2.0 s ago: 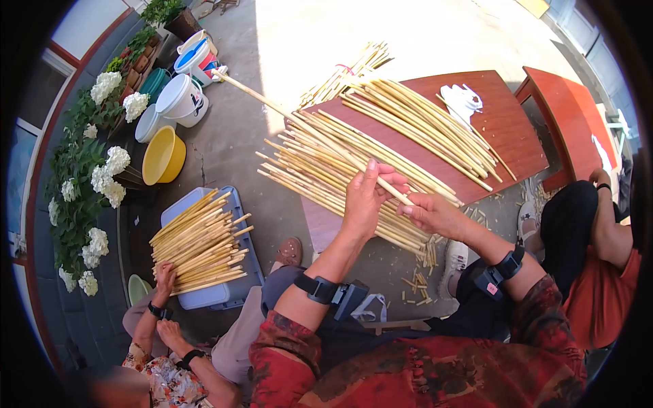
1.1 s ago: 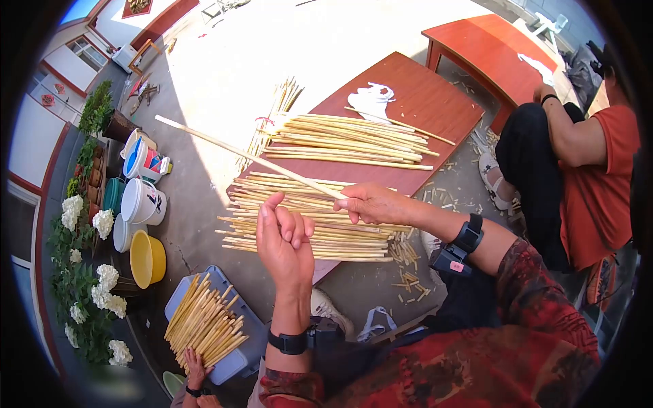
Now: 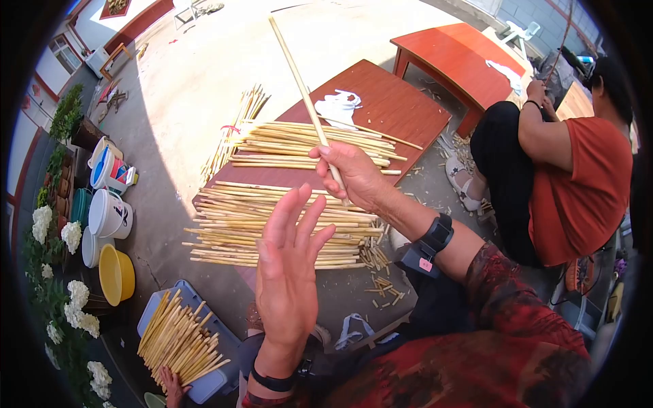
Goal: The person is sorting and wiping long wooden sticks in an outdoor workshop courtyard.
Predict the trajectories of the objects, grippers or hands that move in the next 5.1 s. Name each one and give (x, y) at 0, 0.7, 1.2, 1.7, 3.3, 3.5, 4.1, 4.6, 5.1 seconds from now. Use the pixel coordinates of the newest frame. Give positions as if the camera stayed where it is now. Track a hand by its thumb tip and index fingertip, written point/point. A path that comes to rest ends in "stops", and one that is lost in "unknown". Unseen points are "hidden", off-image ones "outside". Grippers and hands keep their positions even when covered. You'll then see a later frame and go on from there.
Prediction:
long pale wooden stick: (309, 107) (185, 212) (186, 206) (188, 202) (225, 190) (232, 187) (231, 193) (187, 198) (195, 211)
white cloth: (338, 108) (338, 108) (338, 108) (329, 110) (287, 345) (291, 297) (320, 310) (252, 222) (261, 201)
left hand: (229, 261)/(272, 196) (212, 212)/(226, 202) (227, 203)/(237, 199) (239, 202)/(249, 199) (281, 205)/(292, 203) (288, 199)/(299, 198) (280, 204)/(290, 203) (271, 207)/(278, 201) (265, 205)/(269, 188)
right hand: (318, 152)/(307, 162) (276, 231)/(285, 234) (333, 126)/(333, 121) (335, 122)/(336, 112) outside (326, 369)/(380, 397) (452, 391)/outside (283, 210)/(251, 189) (287, 178)/(257, 162)

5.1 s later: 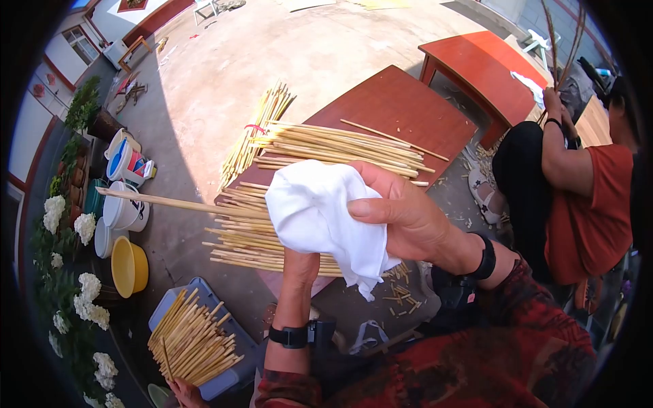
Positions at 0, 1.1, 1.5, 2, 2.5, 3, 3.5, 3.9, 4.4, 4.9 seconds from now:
long pale wooden stick: (233, 211) (243, 245) (230, 254) (267, 228) (257, 232) (262, 240) (262, 240) (249, 235) (250, 235) (262, 227)
white cloth: (326, 216) (314, 213) (315, 215) (423, 295) (430, 313) (431, 298) (430, 275) (430, 297) (395, 305) (435, 310)
left hand: (310, 211)/(311, 192) (268, 215)/(281, 200) (261, 217)/(283, 200) (327, 209)/(342, 208) (334, 211)/(345, 208) (335, 214)/(346, 211) (337, 212)/(347, 210) (334, 209)/(344, 208) (332, 212)/(342, 210) (346, 209)/(355, 208)
right hand: (361, 197)/(321, 173) (343, 221)/(334, 199) (350, 201)/(337, 186) (492, 406)/(480, 400) (527, 394)/outside (506, 391)/(500, 405) (415, 343)/(465, 353) (434, 276)/(404, 240) (424, 352)/(359, 320) (546, 388)/(501, 382)

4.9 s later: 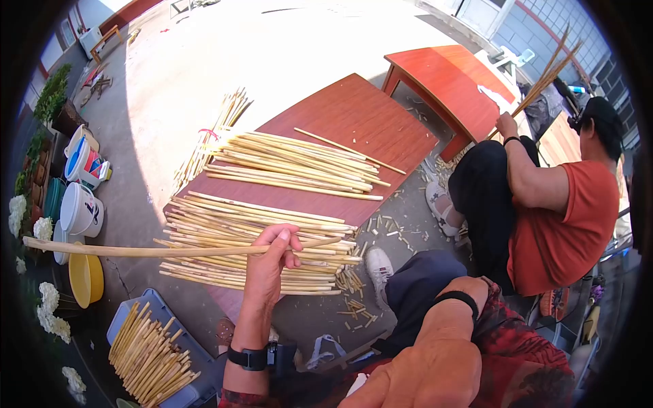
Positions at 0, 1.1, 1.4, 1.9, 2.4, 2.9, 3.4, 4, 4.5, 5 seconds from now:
long pale wooden stick: (192, 252) (181, 284) (177, 280) (170, 266) (191, 302) (214, 295) (214, 303) (228, 298) (191, 299) (184, 285)
white cloth: (358, 385) (287, 259) (283, 233) (284, 221) (285, 304) (299, 361) (338, 370) (323, 377) (303, 286) (289, 254)
left hand: (279, 233)/(289, 232) (217, 244)/(256, 224) (243, 244)/(247, 233) (271, 243)/(266, 222) (306, 269)/(315, 249) (315, 260)/(324, 251) (310, 257)/(318, 247) (302, 257)/(310, 247) (259, 258)/(292, 238) (252, 247)/(264, 235)
right hand: outside (303, 228)/(271, 207) (301, 208)/(281, 196) (324, 177)/(308, 171) (442, 365)/(372, 353) outside outside outside (323, 235)/(301, 209) (330, 210)/(308, 204)

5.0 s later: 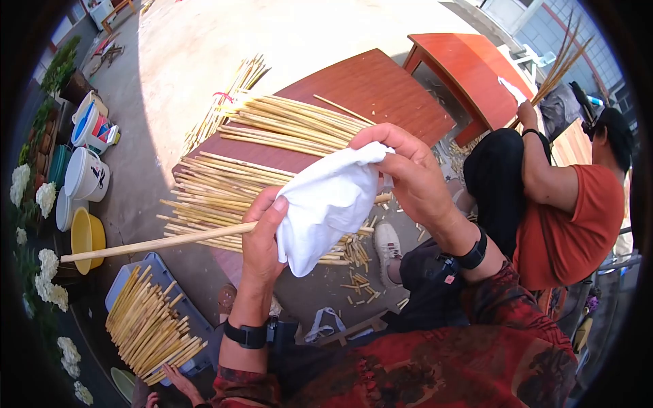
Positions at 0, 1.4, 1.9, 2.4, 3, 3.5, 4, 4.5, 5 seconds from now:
long pale wooden stick: (204, 235) (240, 234) (227, 246) (254, 232) (223, 248) (222, 247) (218, 245) (193, 252) (202, 262)
white cloth: (324, 206) (400, 327) (385, 316) (395, 330) (386, 310) (358, 345) (351, 346) (331, 227) (331, 204)
left hand: (283, 197)/(297, 187) (309, 197)/(325, 192) (309, 197)/(325, 191) (307, 198)/(322, 194) (312, 201)/(327, 195) (315, 202)/(330, 196) (313, 201)/(326, 196) (294, 195)/(307, 186) (298, 207)/(309, 192)
right hand: (376, 161)/(352, 153) outside outside (494, 407)/outside outside outside outside (352, 192)/(312, 171) (338, 174)/(322, 173)

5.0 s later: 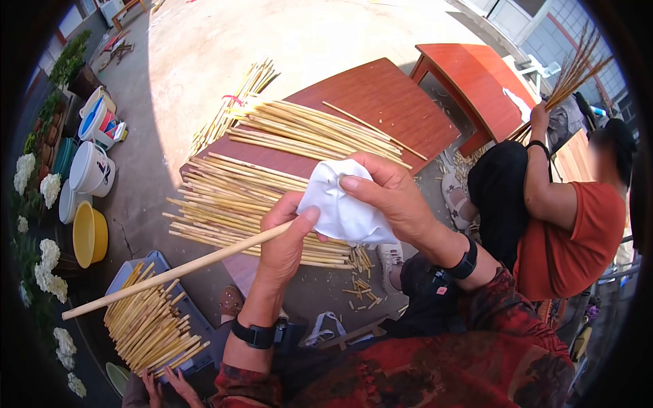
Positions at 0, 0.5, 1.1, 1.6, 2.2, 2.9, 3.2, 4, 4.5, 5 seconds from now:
long pale wooden stick: (212, 258) (204, 243) (223, 271) (243, 275) (258, 239) (257, 243) (273, 230) (271, 229) (272, 228) (244, 238)
white cloth: (342, 206) (329, 209) (351, 211) (344, 212) (409, 313) (399, 322) (377, 299) (379, 289) (385, 283) (408, 321)
left hand: (309, 208)/(320, 194) (293, 203)/(297, 189) (326, 215)/(325, 200) (298, 209)/(320, 195) (313, 200)/(325, 195) stops
right hand: (350, 178)/(334, 177) (347, 188)/(338, 181) (342, 181)/(333, 178) (340, 194)/(328, 189) (474, 400)/outside (512, 381)/outside outside (408, 403)/(423, 390) (426, 391)/(426, 376) (401, 315)/(380, 300)

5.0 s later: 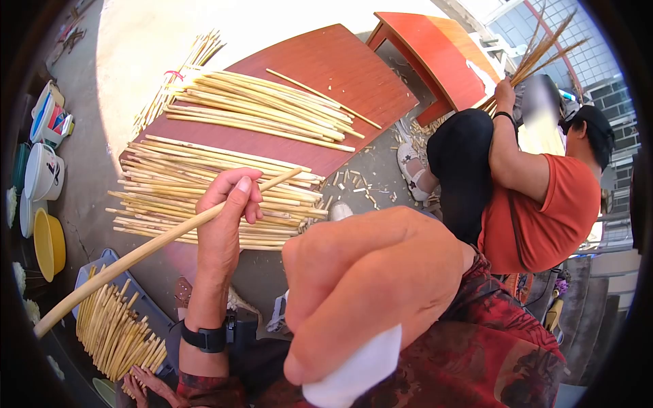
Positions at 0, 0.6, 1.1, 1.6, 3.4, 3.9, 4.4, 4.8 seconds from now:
long pale wooden stick: (168, 237) (130, 262) (139, 264) (139, 265) (161, 262) (145, 249) (125, 243) (128, 235)
white cloth: (355, 373) (259, 251) (264, 215) (253, 210) (241, 362) (305, 338) (297, 60) (293, 55)
left hand: (245, 180)/(258, 176) (239, 181)/(250, 173) (237, 198)/(255, 180) (217, 188)/(234, 172) (246, 181)/(259, 172) (215, 163)/(228, 156) (199, 155)/(209, 149) (205, 155)/(213, 149)
right hand: (345, 360)/(311, 346) (271, 226)/(241, 201) (282, 174)/(269, 159) (264, 187)/(260, 170) outside (371, 344)/(357, 351) (316, 42)/(306, 33) (291, 78)/(294, 69)

